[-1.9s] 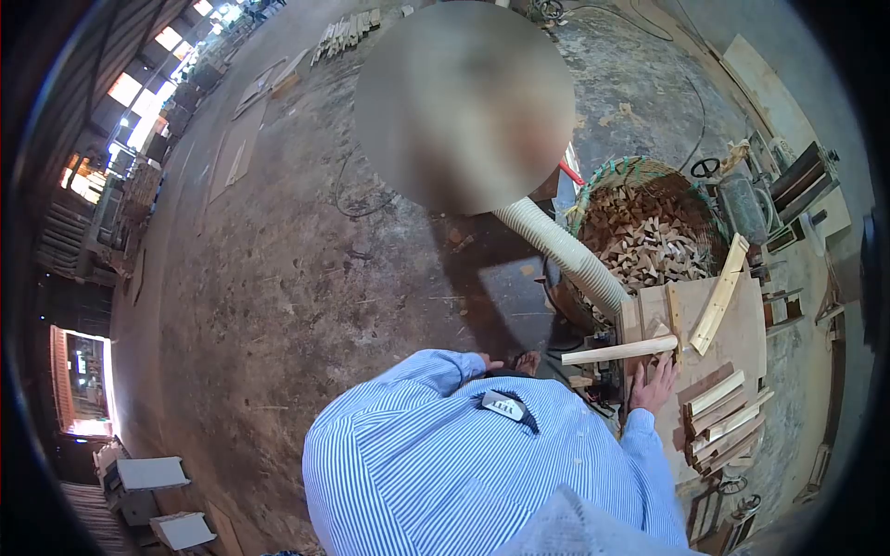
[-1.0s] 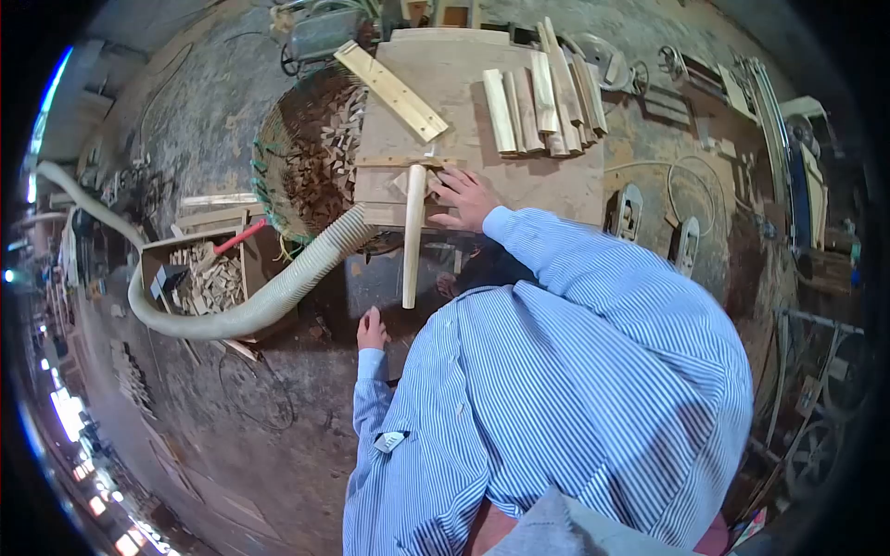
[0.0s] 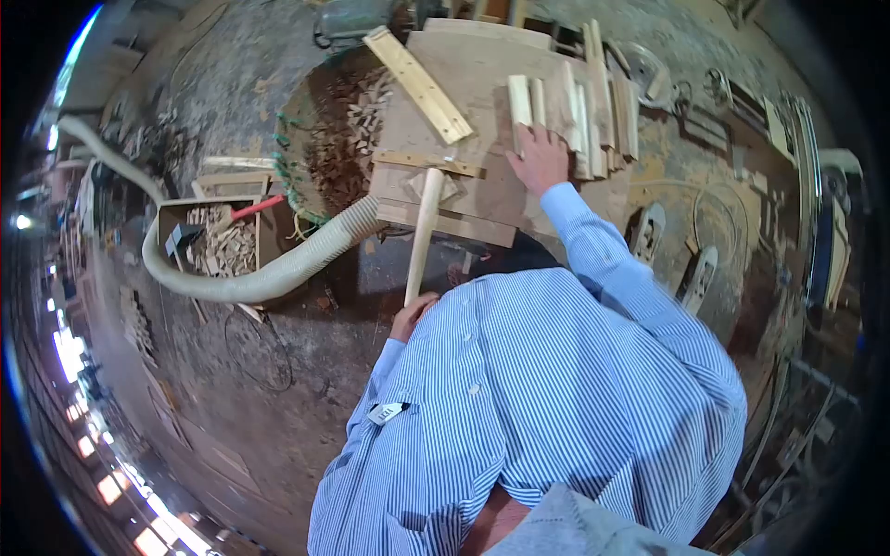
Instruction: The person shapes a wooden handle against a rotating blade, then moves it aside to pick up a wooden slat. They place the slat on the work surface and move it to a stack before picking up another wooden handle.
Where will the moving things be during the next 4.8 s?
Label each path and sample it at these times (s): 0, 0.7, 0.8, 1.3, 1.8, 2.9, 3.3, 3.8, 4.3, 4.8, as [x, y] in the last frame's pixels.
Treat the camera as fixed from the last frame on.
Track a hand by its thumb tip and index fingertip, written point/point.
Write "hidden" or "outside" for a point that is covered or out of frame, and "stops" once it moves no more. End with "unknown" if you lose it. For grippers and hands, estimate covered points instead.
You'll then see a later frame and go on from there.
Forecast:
pale wooden slat: [520, 108] [520, 108] [520, 108] [520, 108] [519, 112] [465, 103] [433, 86] [421, 69] [424, 53] [426, 31]
sliding saw table with wooden handle: [483, 143] [483, 143] [483, 143] [483, 143] [483, 143] [476, 139] [471, 149] [475, 147] [478, 127] [479, 94]
left hand: [432, 310]/[434, 297] [421, 326]/[419, 322] [420, 322]/[417, 321] [417, 333]/[416, 326] [404, 270]/[400, 260] [431, 238]/[418, 245] [436, 223]/[422, 234] [440, 220]/[421, 234] [442, 197]/[425, 210] [450, 156]/[431, 170]
right hand: [516, 154]/[524, 129] [527, 291]/[525, 284] [527, 290]/[527, 282] [512, 297]/[508, 291] [508, 148]/[522, 134] [474, 121]/[479, 111] [437, 94]/[441, 92] [423, 74]/[427, 70] [425, 57]/[429, 55] [435, 30]/[439, 29]

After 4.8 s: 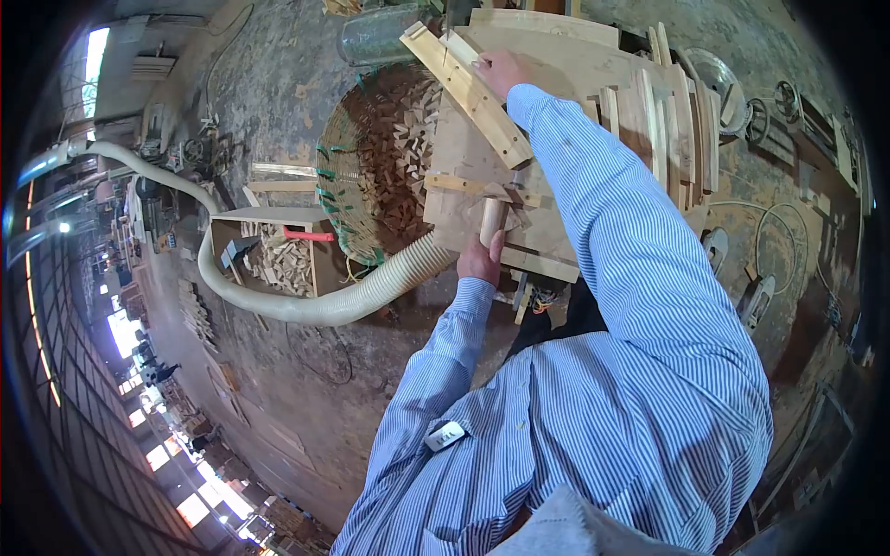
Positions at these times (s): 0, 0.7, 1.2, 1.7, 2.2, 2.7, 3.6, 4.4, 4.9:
pale wooden slat: [466, 54] [478, 68] [475, 114] [446, 97] [454, 80] [455, 78] [465, 48] [474, 109] [445, 94]
sliding saw table with wooden handle: [534, 150] [529, 157] [525, 205] [521, 199] [528, 176] [528, 176] [535, 141] [528, 187] [521, 197]
left hand: [501, 234]/[482, 243] [497, 245]/[480, 252] [490, 284]/[474, 288] [490, 284]/[474, 291] [494, 268]/[477, 275] [494, 266]/[477, 271] [501, 229]/[483, 238] [493, 274]/[475, 278] [491, 285]/[475, 291]
right hand: [475, 65]/[481, 61] [493, 83]/[499, 68] [489, 135]/[497, 126] [465, 111]/[469, 102] [469, 95]/[475, 90] [471, 93]/[474, 86] [475, 62]/[477, 61] [490, 120]/[497, 109] [463, 108]/[470, 100]

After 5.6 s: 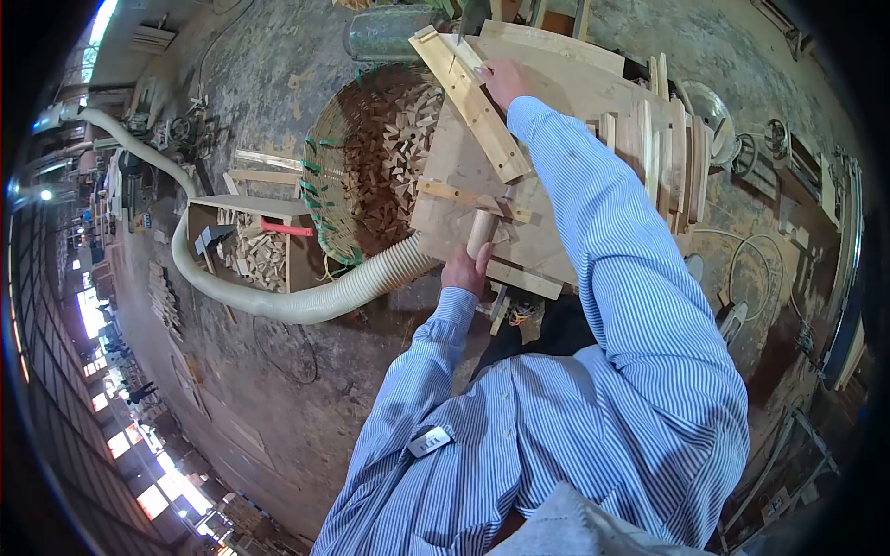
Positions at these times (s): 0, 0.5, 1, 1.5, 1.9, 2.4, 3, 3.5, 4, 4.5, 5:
pale wooden slat: [469, 57] [478, 60] [474, 100] [449, 91] [458, 72] [468, 47] [483, 54] [461, 94] [446, 80] [454, 62] [464, 39]
sliding saw table with wooden handle: [533, 161] [539, 156] [525, 192] [516, 205] [524, 182] [532, 151] [526, 170] [516, 198] [513, 202] [521, 178] [531, 147]
left hand: [489, 246]/[468, 255] [490, 242]/[469, 247] [479, 278]/[459, 282] [474, 292]/[456, 298] [481, 272]/[462, 279] [492, 236]/[470, 246] [485, 257]/[465, 264] [476, 285]/[459, 291] [475, 292]/[457, 297] [483, 269]/[463, 276] [491, 237]/[471, 246]
right hand: [480, 69]/[483, 68] [485, 71]/[489, 64] [484, 112]/[492, 108] [462, 102]/[469, 104] [466, 79]/[476, 84] [475, 50]/[483, 53] [486, 70]/[491, 64] [467, 99]/[478, 104] [454, 84]/[458, 89] [459, 65]/[464, 68] [470, 39]/[474, 44]

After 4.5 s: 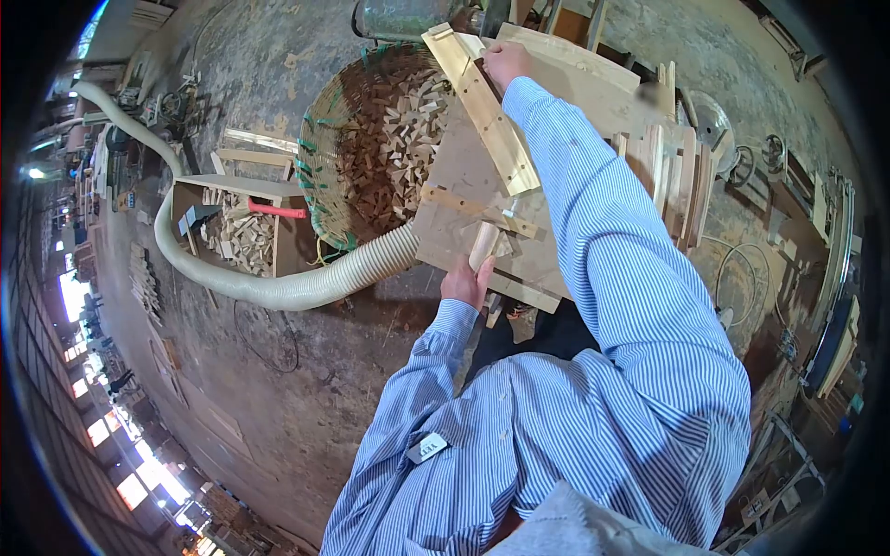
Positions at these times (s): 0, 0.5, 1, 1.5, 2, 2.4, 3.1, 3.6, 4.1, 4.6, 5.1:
pale wooden slat: [474, 47] [486, 26] [497, 57] hidden hidden hidden hidden hidden hidden hidden hidden
sliding saw table with wooden handle: [540, 170] [547, 142] [546, 155] [538, 187] [526, 211] [546, 194] [540, 207] stops
left hand: [492, 260]/[470, 266] [502, 227]/[480, 236] [498, 243]/[475, 248] [486, 277]/[464, 280] [474, 295]/[458, 293] [480, 281]/[477, 264] [475, 296]/[455, 294] stops
right hand: [479, 51]/[483, 55] [493, 27]/[495, 32] [509, 61]/[511, 63] [488, 80]/[485, 67] [543, 133]/[546, 129] [382, 323]/[376, 294] [574, 346]/[587, 327] [619, 332]/[632, 313] [593, 335]/[601, 316] [578, 325]/[584, 308] [568, 314]/[575, 297]

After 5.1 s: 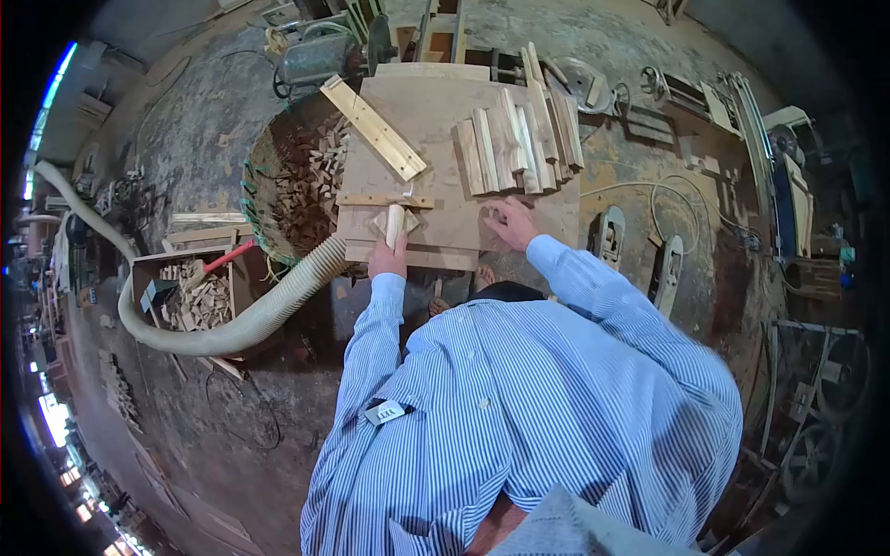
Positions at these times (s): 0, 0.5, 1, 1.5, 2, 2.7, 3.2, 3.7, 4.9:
brown wooden slat: [470, 157] [469, 158] [441, 136] [395, 124] [375, 104] [374, 85] [379, 66] [385, 78] [376, 98]
sliding saw table with wooden handle: [442, 160] [442, 160] [442, 160] [430, 165] [428, 163] [431, 143] [431, 117] [431, 129] [432, 155]
left hand: [404, 234]/[388, 247] [403, 235]/[389, 247] [403, 235]/[388, 247] [402, 235]/[388, 251] [404, 235]/[389, 252] [405, 207]/[391, 224] [409, 174]/[393, 191] [406, 190]/[391, 207] [404, 231]/[389, 247]
right hand: [488, 223]/[488, 208] [470, 206]/[479, 195] [456, 167]/[458, 155] [405, 127]/[408, 117] [380, 106]/[382, 97] [383, 86]/[385, 79] [388, 65]/[390, 64] [395, 85]/[397, 72] [379, 101]/[382, 100]

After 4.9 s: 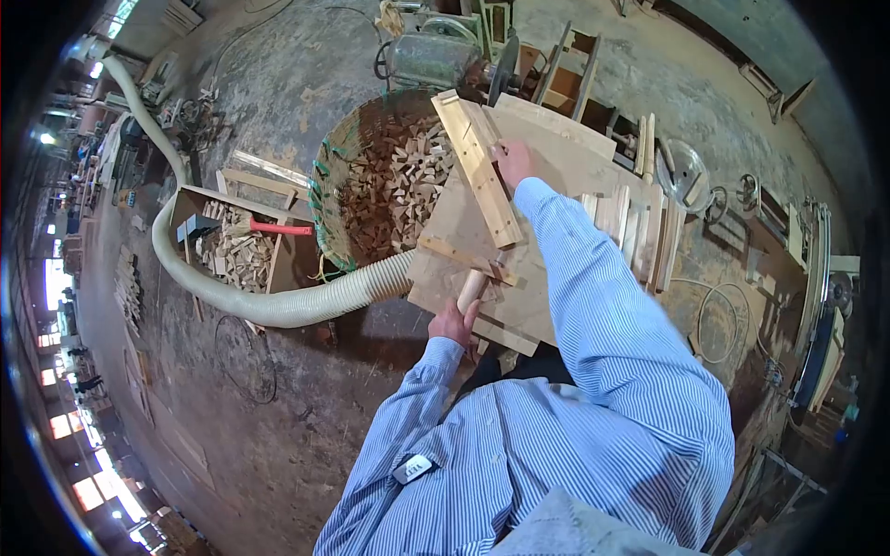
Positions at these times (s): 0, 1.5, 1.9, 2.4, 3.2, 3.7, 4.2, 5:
brown wooden slat: [487, 132] [519, 115] [536, 135] [501, 149] [486, 111] [499, 90] [511, 92] [481, 118]
sliding saw table with wooden handle: [528, 225] [554, 196] [557, 210] [532, 223] [535, 209] [544, 180] [547, 182] [529, 220]
left hand: [477, 304]/[456, 310] [493, 255]/[477, 263] [485, 280]/[464, 284] [481, 294]/[459, 298] [483, 290]/[462, 295] [498, 253]/[476, 261] [499, 251]/[477, 258] [481, 298]/[459, 304]
right hand: [493, 147]/[496, 145] [518, 131]/[521, 132] [537, 161]/[535, 158] [509, 164]/[513, 163] [492, 121]/[495, 119] [503, 93]/[507, 93] [514, 100]/[517, 94] [491, 122]/[494, 126]

